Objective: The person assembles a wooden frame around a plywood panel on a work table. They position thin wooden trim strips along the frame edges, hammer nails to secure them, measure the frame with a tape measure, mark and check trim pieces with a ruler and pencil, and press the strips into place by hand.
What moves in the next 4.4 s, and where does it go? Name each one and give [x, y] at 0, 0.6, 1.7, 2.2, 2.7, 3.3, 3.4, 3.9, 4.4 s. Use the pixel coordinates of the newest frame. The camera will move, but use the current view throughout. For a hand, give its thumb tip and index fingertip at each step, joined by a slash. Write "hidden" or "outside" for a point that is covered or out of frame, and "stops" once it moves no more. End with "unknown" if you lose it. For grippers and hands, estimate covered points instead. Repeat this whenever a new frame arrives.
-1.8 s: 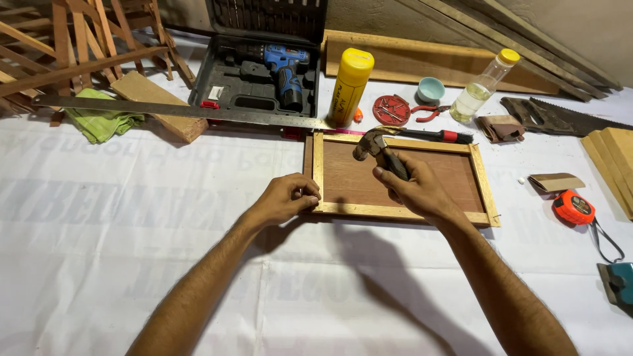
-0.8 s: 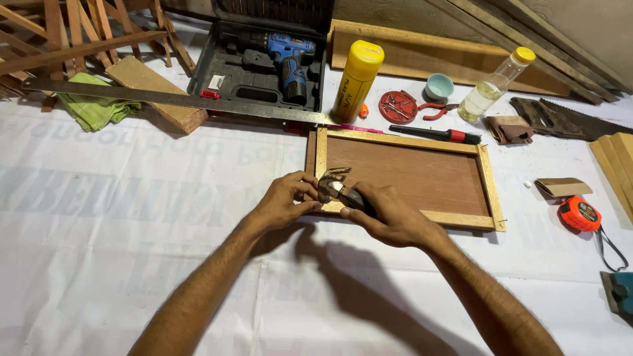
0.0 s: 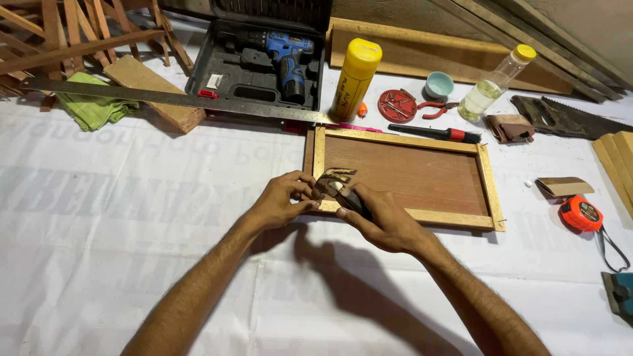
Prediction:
claw hammer with black handle: [345, 196] [346, 195] [466, 214] [564, 262] [561, 281] [556, 282] stops
orange tape measure: [581, 214] [581, 214] [581, 214] [581, 214] [581, 214] [565, 207] [562, 208] [619, 223] [476, 217]
left hand: [317, 205]/[315, 203] [314, 205]/[315, 204] [457, 201]/[455, 180] [557, 264]/[572, 243] [568, 252]/[555, 235] [542, 214]/[521, 212] [540, 216]/[522, 213] [566, 192]/[549, 200] [452, 196]/[439, 195]
right hand: [341, 212]/[346, 202] [342, 212]/[353, 207] [469, 229]/[482, 231] [572, 279]/[586, 271] [582, 254]/[596, 245] [545, 216]/[575, 202] [542, 215]/[573, 202] outside/[613, 208] [453, 215]/[456, 204]

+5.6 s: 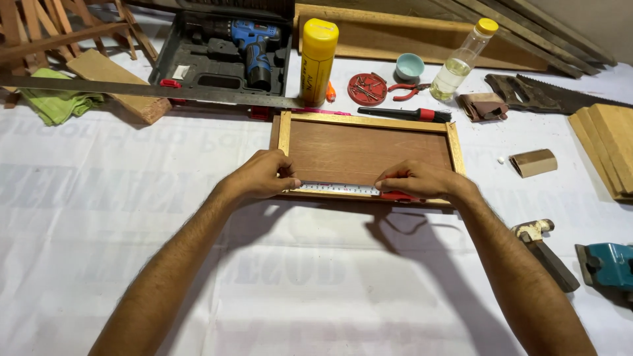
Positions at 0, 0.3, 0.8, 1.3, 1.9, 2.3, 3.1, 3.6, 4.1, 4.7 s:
orange tape measure: [398, 194] [396, 196] [397, 198] [396, 204] [453, 210] [450, 212] [510, 208] [509, 209] [539, 211] [569, 204]
left hand: [301, 185]/[291, 185] [296, 192]/[285, 189] [302, 192]/[293, 190] [348, 200]/[340, 198] [349, 201]/[340, 198] [347, 203]/[338, 199] [424, 195]/[416, 192] [420, 197]/[410, 195] [445, 187]/[434, 184] [547, 195]/[544, 187]
right hand: [379, 186]/[379, 189] [379, 186]/[377, 192] [380, 188]/[379, 194] [381, 194]/[377, 197] [437, 200]/[432, 204] [432, 203]/[432, 204] [494, 202]/[486, 197] [496, 207]/[486, 202] [526, 207]/[521, 199] [545, 203]/[570, 191]

